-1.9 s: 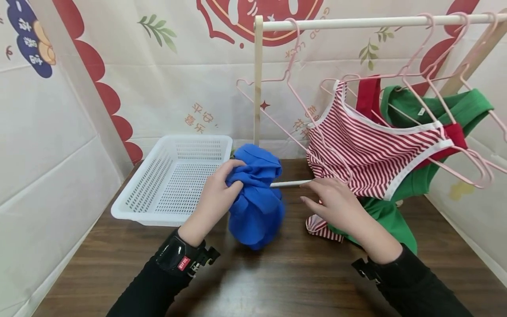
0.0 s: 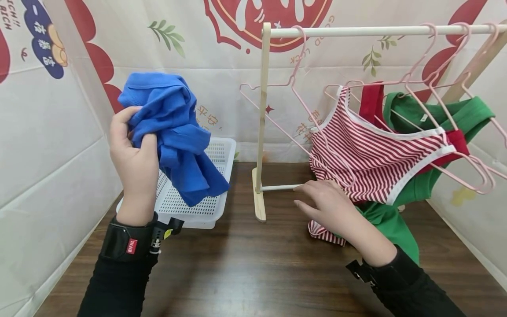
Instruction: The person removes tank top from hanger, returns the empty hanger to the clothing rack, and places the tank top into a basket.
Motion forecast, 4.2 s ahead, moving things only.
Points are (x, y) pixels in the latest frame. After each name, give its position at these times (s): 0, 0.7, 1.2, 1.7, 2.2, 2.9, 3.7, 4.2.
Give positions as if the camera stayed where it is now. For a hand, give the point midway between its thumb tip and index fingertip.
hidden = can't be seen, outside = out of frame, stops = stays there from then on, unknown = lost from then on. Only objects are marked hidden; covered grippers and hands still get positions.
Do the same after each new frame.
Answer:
blue tank top: (173, 132) (188, 162) (197, 174) (205, 184) (210, 185) (204, 185) (195, 187) (195, 187)
left hand: (155, 115) (180, 144) (190, 157) (204, 172) (218, 179) unknown
right hand: (304, 196) (304, 199) (301, 201) (295, 204) (289, 206) (288, 208) (287, 202) (289, 198)

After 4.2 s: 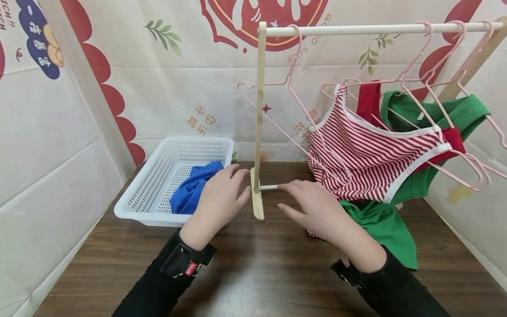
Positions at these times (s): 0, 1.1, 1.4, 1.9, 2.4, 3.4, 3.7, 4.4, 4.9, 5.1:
red and white striped tank top: (363, 159) (363, 159) (363, 159) (363, 159) (363, 159) (345, 159) (344, 159) (341, 157) stops
pink wire hanger: (402, 105) (402, 105) (402, 105) (402, 105) (402, 105) (385, 101) (382, 100) (376, 95) stops
left hand: (256, 179) (257, 160) (261, 166) (266, 175) (266, 178) (262, 179) (261, 178) (263, 175) (269, 173) (270, 172)
right hand: (286, 197) (346, 163) (390, 148) (422, 142) (437, 138) (424, 154) (422, 153) (419, 144) (419, 139) (424, 145)

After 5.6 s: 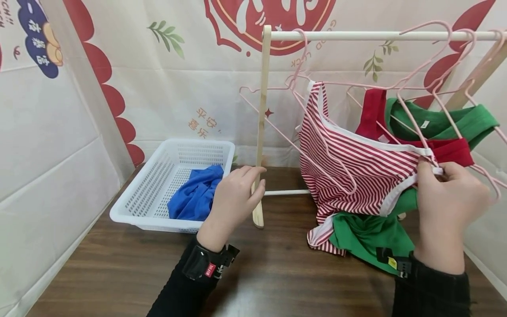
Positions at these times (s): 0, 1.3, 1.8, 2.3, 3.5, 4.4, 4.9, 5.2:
red and white striped tank top: (351, 173) (350, 189) (347, 192) (344, 199) (322, 207) (313, 216) (312, 216) (315, 214)
pink wire hanger: (390, 109) (364, 142) (355, 152) (349, 158) (310, 177) (297, 185) (295, 184) (301, 181)
left hand: (272, 175) (260, 173) (259, 173) (260, 170) (269, 198) (258, 221) (257, 225) (255, 212)
right hand: (439, 167) (415, 179) (410, 186) (408, 190) (373, 199) (362, 204) (361, 201) (370, 191)

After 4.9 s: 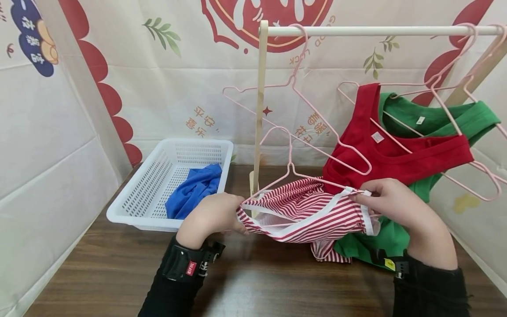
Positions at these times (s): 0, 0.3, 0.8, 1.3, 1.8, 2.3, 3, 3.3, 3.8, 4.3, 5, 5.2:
red and white striped tank top: (311, 216) (314, 213) (312, 209) (313, 209) (309, 214) (311, 213) (313, 207) (312, 204) (314, 212) stops
pink wire hanger: (293, 183) (300, 180) (305, 176) (309, 179) (323, 184) (331, 182) (344, 173) (346, 169) (334, 172) (327, 171) (309, 163) (302, 160)
left hand: (255, 225) (253, 211) (246, 194) (252, 193) (261, 195) (268, 197) (260, 187) (253, 179) (258, 185) (249, 183) (227, 168) (220, 165)
right hand: (360, 201) (369, 191) (376, 184) (369, 183) (352, 186) (353, 179) (370, 168) (374, 165) (360, 170) (356, 171) stops

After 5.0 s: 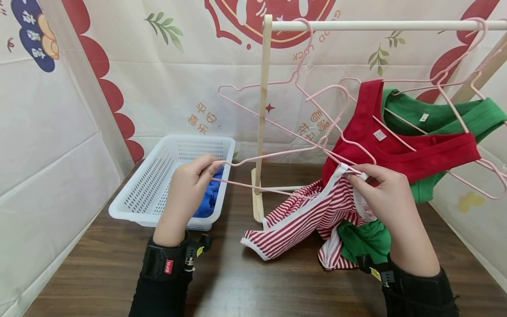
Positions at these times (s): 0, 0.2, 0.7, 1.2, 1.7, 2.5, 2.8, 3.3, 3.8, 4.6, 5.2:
pink wire hanger: (313, 161) (306, 158) (295, 154) (289, 151) (282, 149) (277, 148) (281, 156) (288, 164) (292, 164) (307, 145) (357, 132)
left hand: (229, 166) (223, 163) (211, 158) (203, 157) (199, 156) (192, 155) (195, 157) (200, 161) (194, 161) (191, 152) (211, 150)
right hand: (357, 171) (357, 171) (360, 172) (361, 176) (369, 176) (375, 179) (376, 170) (361, 190) (366, 208) (387, 179) (416, 180)

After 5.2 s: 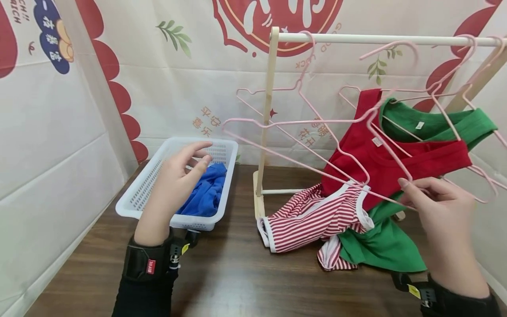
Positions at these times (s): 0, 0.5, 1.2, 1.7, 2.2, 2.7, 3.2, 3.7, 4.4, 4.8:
pink wire hanger: (356, 137) (406, 126) (428, 122) (389, 119) (356, 109) (341, 102) (326, 104) (319, 110) (317, 110) (314, 110)
left hand: (219, 151) (235, 165) (258, 179) (268, 187) (272, 189) (275, 192) (277, 196) (281, 201) (282, 205) (282, 208)
right hand: (411, 183) (439, 184) (462, 184) (435, 168) (412, 150) (391, 139) (381, 138) (375, 140) (373, 145) (375, 146)

